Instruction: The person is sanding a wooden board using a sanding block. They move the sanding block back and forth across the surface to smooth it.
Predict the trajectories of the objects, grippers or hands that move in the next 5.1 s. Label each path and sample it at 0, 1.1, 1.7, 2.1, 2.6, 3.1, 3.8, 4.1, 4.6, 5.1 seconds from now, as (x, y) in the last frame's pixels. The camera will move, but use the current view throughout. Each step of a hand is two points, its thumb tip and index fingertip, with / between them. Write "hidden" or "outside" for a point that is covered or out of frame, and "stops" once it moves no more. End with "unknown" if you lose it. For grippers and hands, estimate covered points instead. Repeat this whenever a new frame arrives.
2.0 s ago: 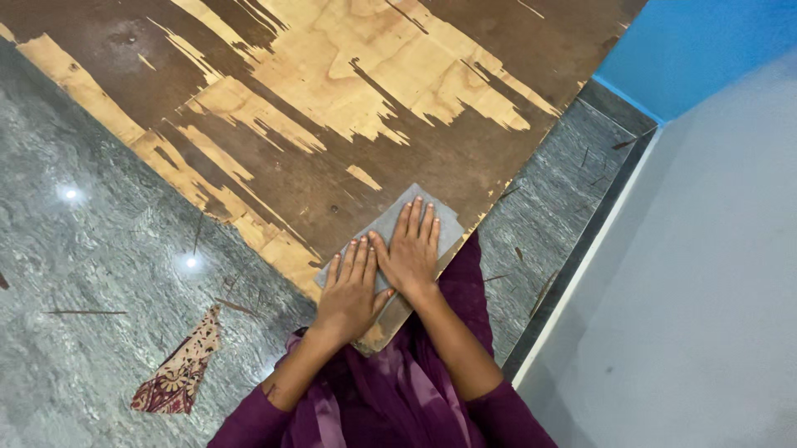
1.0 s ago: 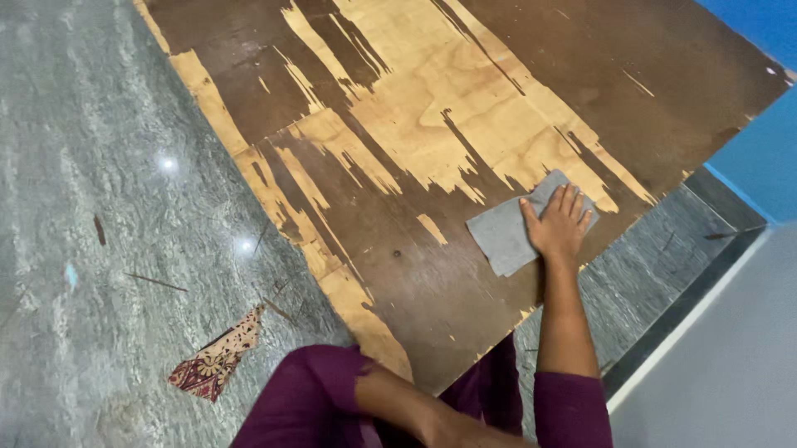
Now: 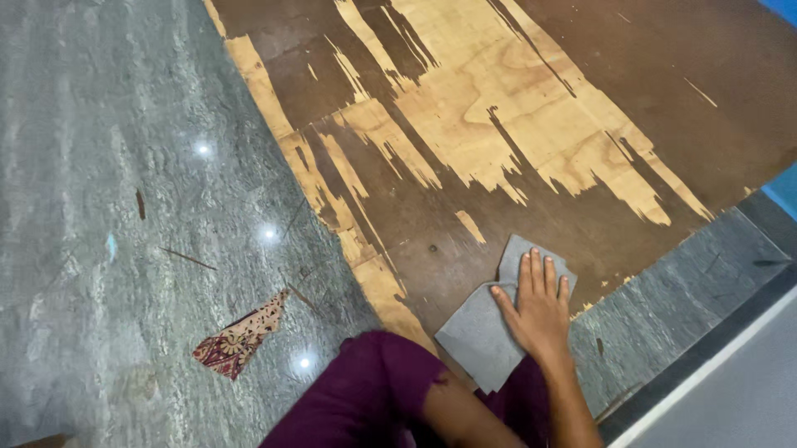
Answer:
grey sandpaper sheet: (508, 314) (420, 301) (455, 349) (521, 282) (449, 285) (428, 354) (506, 276) (451, 273) (418, 352) (517, 322)
left hand: (582, 387)/(602, 393) (438, 172)/(444, 185) (444, 184)/(444, 192) (452, 190)/(446, 198) (457, 186)/(450, 196) (437, 175)/(443, 188) (438, 180)/(442, 195) (438, 177)/(443, 191) (442, 179)/(444, 194) (445, 186)/(444, 201)
right hand: (495, 291)/(529, 257) (384, 276)/(405, 235) (436, 321)/(463, 284) (510, 243)/(547, 224) (413, 260)/(436, 223) (397, 333)/(411, 287) (485, 243)/(516, 215) (421, 248)/(444, 212) (389, 331)/(397, 285) (500, 294)/(529, 260)

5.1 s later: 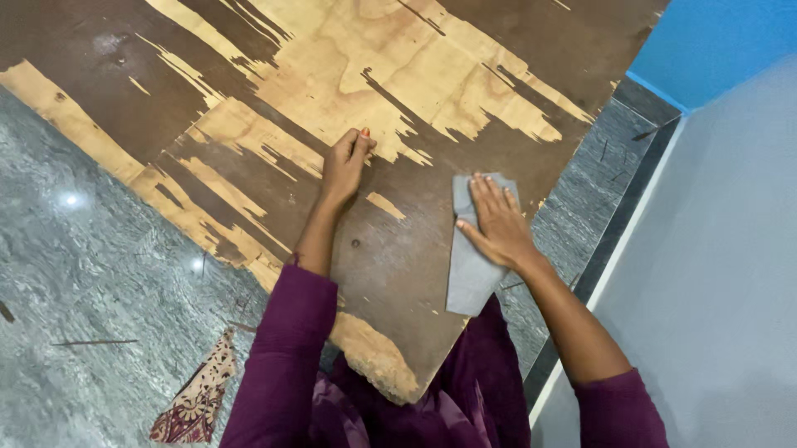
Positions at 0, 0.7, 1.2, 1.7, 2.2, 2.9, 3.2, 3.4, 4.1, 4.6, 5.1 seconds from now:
grey sandpaper sheet: (481, 243) (405, 210) (401, 301) (478, 243) (423, 201) (414, 313) (462, 272) (466, 246) (387, 251) (425, 307) (460, 208)
left hand: (366, 132)/(370, 148) (369, 128)/(370, 146) (342, 119)/(356, 136) (343, 125)/(356, 140) (342, 118)/(356, 135) (342, 126)/(354, 137) (344, 128)/(356, 140) (348, 129)/(358, 143) (344, 121)/(356, 134) (352, 127)/(356, 138) (350, 128)/(355, 137)
right hand: (458, 223)/(473, 180) (366, 196)/(376, 149) (363, 296)/(351, 251) (460, 217)/(465, 182) (388, 180)/(394, 139) (385, 298)/(377, 253) (441, 245)/(456, 206) (446, 218)/(460, 184) (342, 242)/(339, 198) (395, 287)/(396, 241) (432, 179)/(448, 144)

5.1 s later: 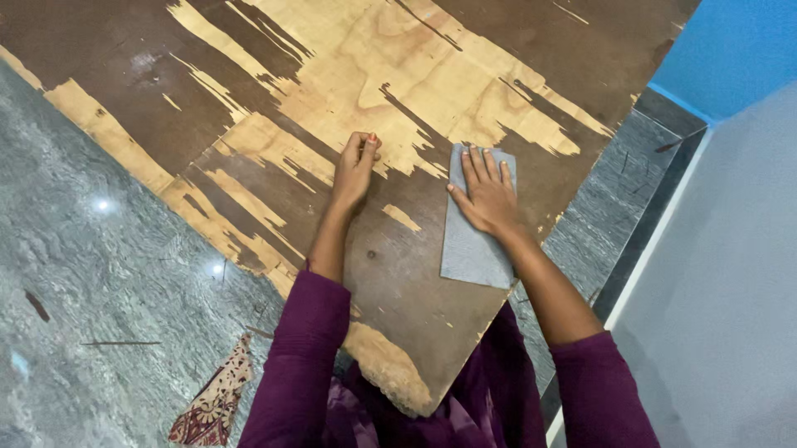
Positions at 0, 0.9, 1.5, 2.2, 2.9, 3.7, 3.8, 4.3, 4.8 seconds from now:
grey sandpaper sheet: (479, 217) (412, 301) (487, 241) (402, 236) (464, 283) (407, 225) (396, 243) (426, 307) (473, 217)
left hand: (372, 137)/(376, 146) (369, 131)/(375, 144) (371, 134)/(376, 148) (357, 121)/(371, 132) stops
right hand: (451, 187)/(468, 152) (367, 298)/(355, 252) (455, 222)/(465, 180) (354, 227)/(364, 178) (433, 270)/(438, 225) (366, 210)/(372, 168) (354, 231)/(355, 188) (396, 299)/(391, 252) (444, 188)/(461, 153)

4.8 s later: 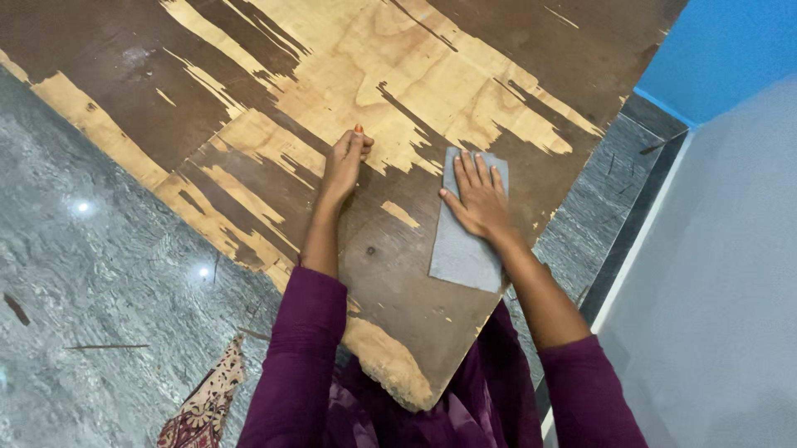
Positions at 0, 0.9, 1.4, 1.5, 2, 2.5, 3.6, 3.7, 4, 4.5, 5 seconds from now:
grey sandpaper sheet: (471, 220) (433, 305) (459, 215) (440, 212) (398, 283) (458, 284) (411, 304) (420, 309) (461, 270) (458, 269) (519, 188)
left hand: (357, 129)/(370, 144) (359, 129)/(370, 143) (359, 131)/(371, 147) (358, 132)/(371, 149) (365, 133)/(373, 148) (367, 139)/(371, 152) (363, 133)/(368, 147) (365, 133)/(369, 147) (369, 135)/(369, 150) (419, 164)/(409, 139) (431, 194)/(422, 159)
right hand: (443, 192)/(459, 156) (406, 304)/(399, 258) (426, 191)/(440, 153) (403, 189)/(418, 151) (349, 281)/(345, 233) (429, 271)/(434, 225) (369, 304)/(357, 258) (386, 306)/(374, 261) (433, 252)/(437, 210) (425, 252)/(430, 207) (499, 157)/(516, 127)

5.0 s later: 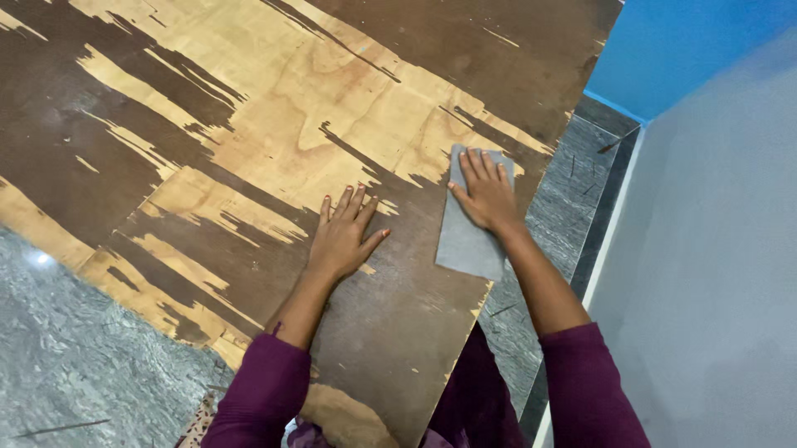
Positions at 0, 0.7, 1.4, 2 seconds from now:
grey sandpaper sheet: (476, 213) (394, 329) (460, 244) (438, 232)
left hand: (386, 233)/(373, 198) (376, 221)/(365, 189) (373, 223)/(368, 197) (370, 218)/(362, 195)
right hand: (452, 185)/(465, 152) (354, 314)/(368, 261) (434, 219)/(454, 180) (411, 209)/(432, 173)

